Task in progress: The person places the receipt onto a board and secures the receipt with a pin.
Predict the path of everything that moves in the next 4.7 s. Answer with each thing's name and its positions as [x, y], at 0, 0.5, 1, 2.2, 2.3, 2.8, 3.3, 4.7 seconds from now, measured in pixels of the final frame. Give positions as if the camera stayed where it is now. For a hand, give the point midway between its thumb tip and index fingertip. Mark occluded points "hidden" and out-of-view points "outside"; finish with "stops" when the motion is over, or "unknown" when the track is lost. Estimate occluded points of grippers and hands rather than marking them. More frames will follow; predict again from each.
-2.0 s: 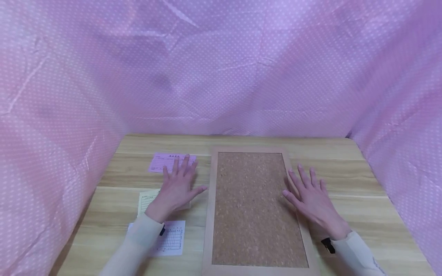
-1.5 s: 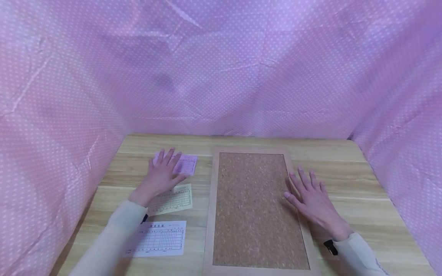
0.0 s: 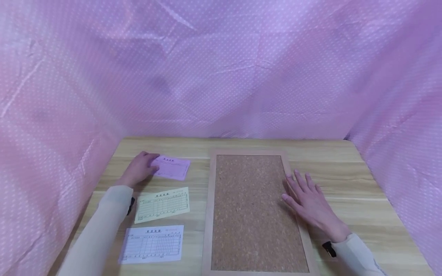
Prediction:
pink paper receipt: [170, 168] [166, 163] [176, 157] [231, 164] [234, 164] [240, 164] [243, 166] [248, 169]
left hand: [154, 161] [148, 154] [158, 149] [213, 154] [216, 154] [223, 155] [226, 157] [225, 165]
right hand: [286, 188] [287, 188] [284, 185] [275, 173] [274, 171] [270, 163] [268, 161] [268, 166]

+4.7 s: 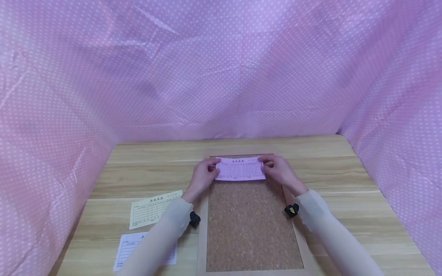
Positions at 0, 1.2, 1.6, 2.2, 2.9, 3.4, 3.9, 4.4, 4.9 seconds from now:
right hand: [260, 164] [259, 165] [259, 165] [259, 165] [259, 166] [267, 160] [284, 160] [304, 173] [317, 194]

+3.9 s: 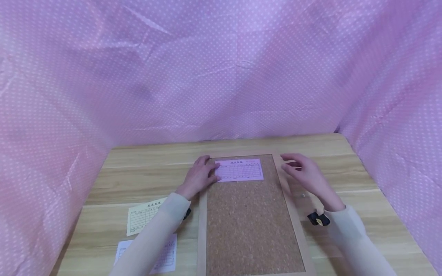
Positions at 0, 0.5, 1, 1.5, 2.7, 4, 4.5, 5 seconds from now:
small dark push pin: hidden [315, 210] [315, 210] [315, 210] hidden [272, 181] [260, 171] [249, 164]
right hand: [282, 161] [303, 174] [317, 195] [319, 210] [315, 214] [274, 183] [261, 173] [250, 165]

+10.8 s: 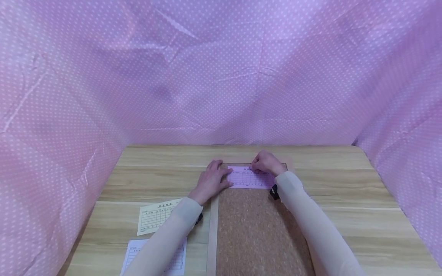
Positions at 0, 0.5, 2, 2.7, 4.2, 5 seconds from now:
left hand: [230, 178] [230, 177] [230, 178] [224, 182] [147, 208] [141, 217]
right hand: [251, 170] [251, 170] [258, 171] [272, 188] [289, 206] [289, 206]

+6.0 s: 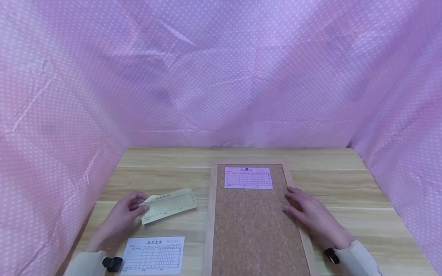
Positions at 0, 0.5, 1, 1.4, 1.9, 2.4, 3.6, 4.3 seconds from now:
yellow paper receipt: [168, 206] [188, 203] [212, 203] [229, 205] [245, 208] [252, 210] stops
left hand: [146, 205] [164, 202] [187, 201] [205, 201] [222, 204] [229, 205] [230, 207] [230, 211]
right hand: [285, 202] [284, 202] [283, 202] [281, 200] [276, 200] [276, 202] [277, 208] [274, 210]

